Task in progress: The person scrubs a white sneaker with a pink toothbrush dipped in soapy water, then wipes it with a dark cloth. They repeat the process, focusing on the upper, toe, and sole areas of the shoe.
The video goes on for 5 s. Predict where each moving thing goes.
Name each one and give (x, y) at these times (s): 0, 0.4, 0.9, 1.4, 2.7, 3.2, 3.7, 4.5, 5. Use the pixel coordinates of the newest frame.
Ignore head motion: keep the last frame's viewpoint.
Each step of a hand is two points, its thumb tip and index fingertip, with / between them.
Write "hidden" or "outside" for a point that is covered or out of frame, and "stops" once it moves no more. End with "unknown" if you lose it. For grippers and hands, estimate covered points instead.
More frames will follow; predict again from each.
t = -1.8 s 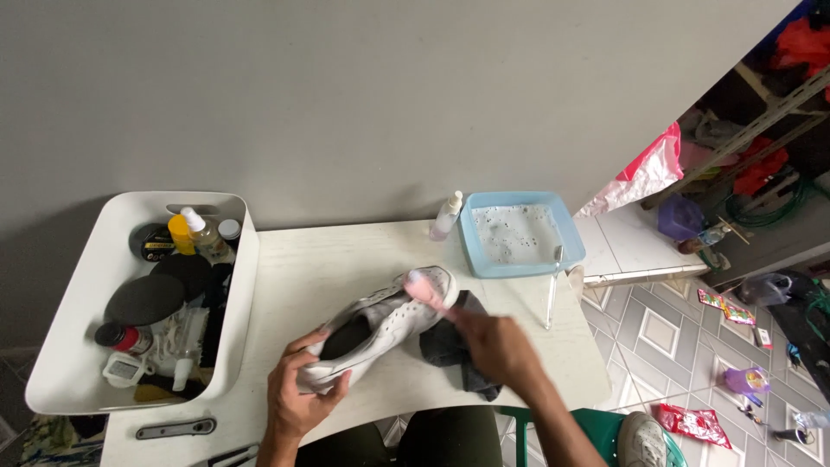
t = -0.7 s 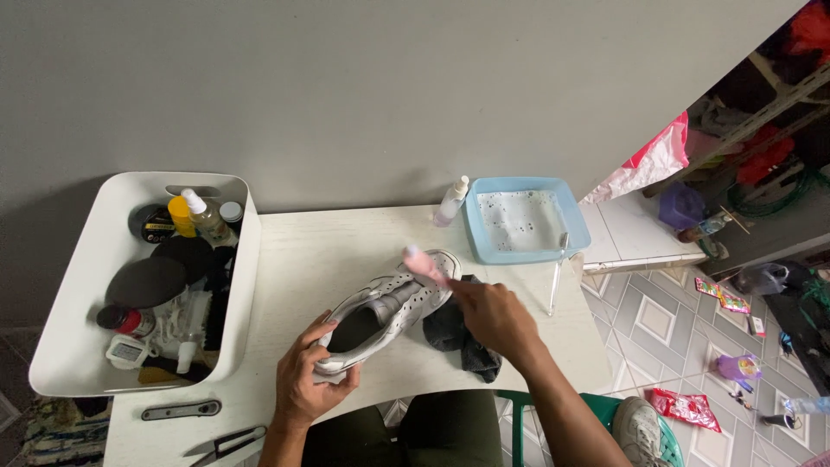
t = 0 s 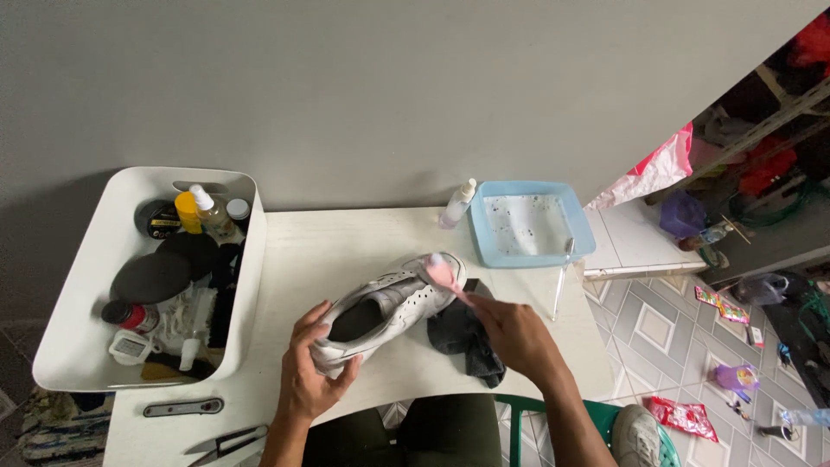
white sneaker: (389, 313) (365, 288) (351, 280) stops
pink brush: (450, 282) (454, 268) (406, 273) (427, 249) (442, 225) (496, 204) (504, 229) (465, 240) (420, 264)
left hand: (356, 357)/(325, 327) (324, 310)/(291, 281) (306, 297)/(281, 282) (306, 295)/(280, 282) (304, 298)/(283, 280) (306, 298)/(284, 278) stops
right hand: (478, 309)/(464, 295) (477, 306)/(467, 283) (431, 306)/(420, 293) (453, 281)/(440, 268) (466, 251)/(461, 239) (518, 239)/(512, 224) (519, 234)/(516, 236) (487, 274)/(481, 256) (441, 301)/(431, 280)

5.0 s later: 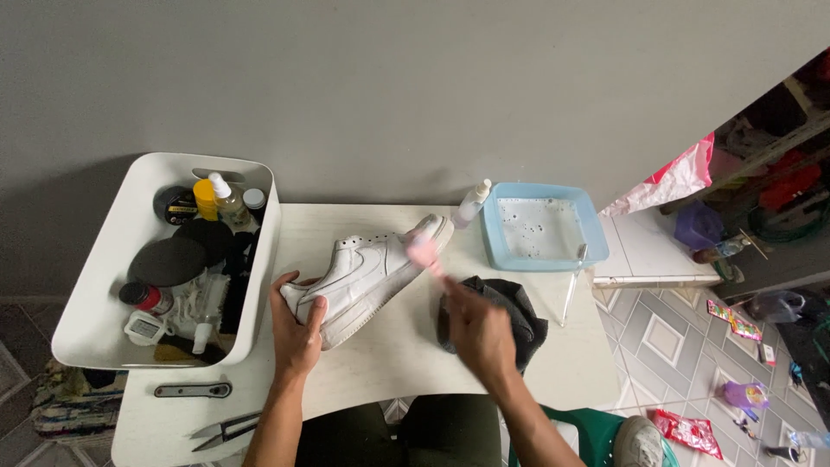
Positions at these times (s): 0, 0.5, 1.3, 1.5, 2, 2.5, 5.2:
white sneaker: (368, 278) (367, 277) (371, 255) (368, 248) (356, 250) (378, 253) (358, 277)
pink brush: (432, 263) (421, 276) (445, 239) (442, 238) (459, 248) (492, 256) hidden
left hand: (323, 294)/(297, 274) (321, 295)/(296, 275) (382, 289)/(352, 244) (401, 273)/(365, 234) (434, 262)/(424, 228) (445, 271)/(437, 249) (352, 338)/(313, 322)
right hand: (452, 301)/(442, 279) (447, 305)/(439, 291) (470, 269)/(462, 257) (465, 269)/(457, 258) (480, 275)/(474, 267) (512, 301)/(504, 279) unknown

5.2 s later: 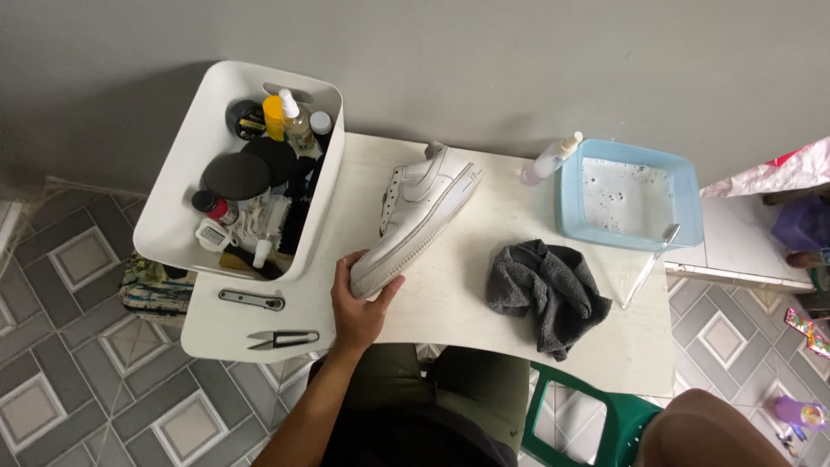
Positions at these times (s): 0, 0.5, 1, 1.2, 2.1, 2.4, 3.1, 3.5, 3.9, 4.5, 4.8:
pink brush: hidden hidden (829, 412) (679, 154) (555, 238) (469, 240) (473, 207) (474, 204) (422, 256) (448, 187) (437, 184)
left hand: (404, 277)/(367, 255) (406, 278)/(368, 255) (405, 277)/(371, 253) (404, 283)/(372, 255) (407, 281)/(363, 250) (408, 287)/(386, 261) (407, 283)/(379, 259) stops

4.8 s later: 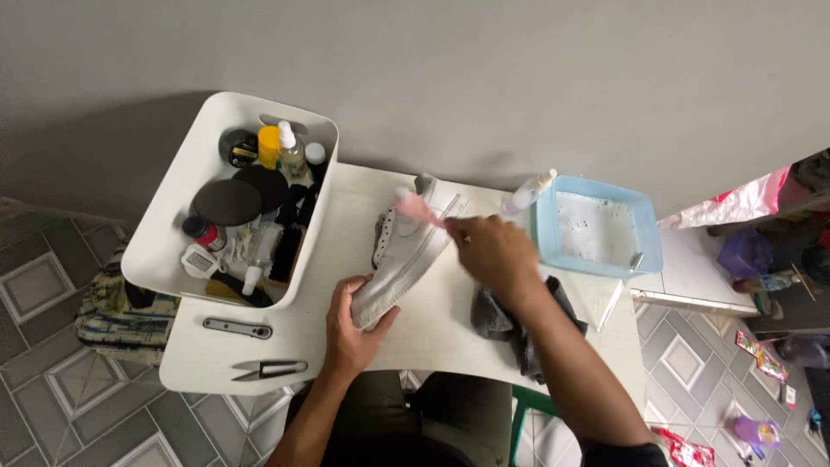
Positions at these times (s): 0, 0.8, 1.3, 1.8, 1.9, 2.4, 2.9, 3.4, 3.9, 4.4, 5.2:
pink brush: (427, 215) (421, 271) (474, 235) (418, 300) (407, 306) (435, 264) (440, 254) (458, 230) (439, 238) (465, 198) (610, 215)
right hand: (447, 232)/(443, 230) (465, 283)/(452, 277) (494, 273)/(480, 267) (454, 331)/(439, 317) (454, 329)/(438, 313) (459, 310)/(451, 300) (476, 282)/(466, 275) (478, 259)/(467, 252) (470, 246)/(461, 243) (487, 223)/(486, 242) (634, 247)/(618, 237)

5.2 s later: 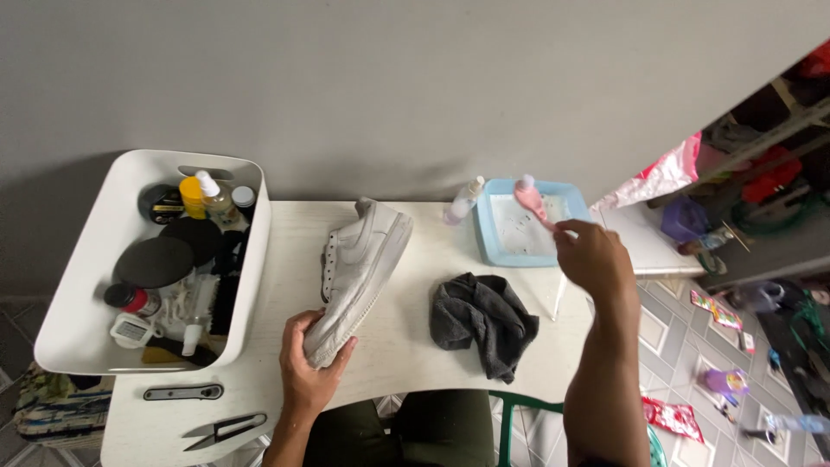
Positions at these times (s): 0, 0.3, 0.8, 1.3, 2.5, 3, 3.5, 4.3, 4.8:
pink brush: (538, 210) (521, 233) (532, 242) (414, 263) (371, 255) (395, 259) (404, 258) (407, 281) (393, 293)
right hand: (563, 237)/(550, 230) (543, 247)/(535, 251) (554, 272)/(548, 264) (442, 286)/(447, 296) (402, 254)/(401, 258) (424, 278)/(418, 289) (438, 280)/(432, 282) (433, 316)/(420, 303) (429, 317)/(417, 304)

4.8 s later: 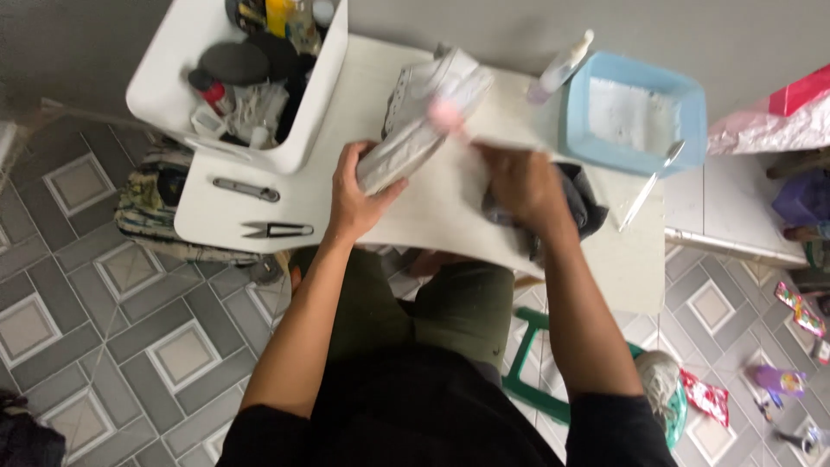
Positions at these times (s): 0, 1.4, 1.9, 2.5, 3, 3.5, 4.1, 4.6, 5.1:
pink brush: (455, 126) (473, 96) (462, 115) (441, 101) (478, 59) (432, 76) (457, 83) (460, 127) (472, 121)
right hand: (488, 158)/(477, 146) (485, 133)/(479, 148) (506, 129)/(503, 130) (483, 102)/(470, 106) (499, 83)/(479, 81) (471, 75)/(465, 97) (498, 101)/(473, 97) (490, 149)/(479, 139) (490, 162)/(490, 157)

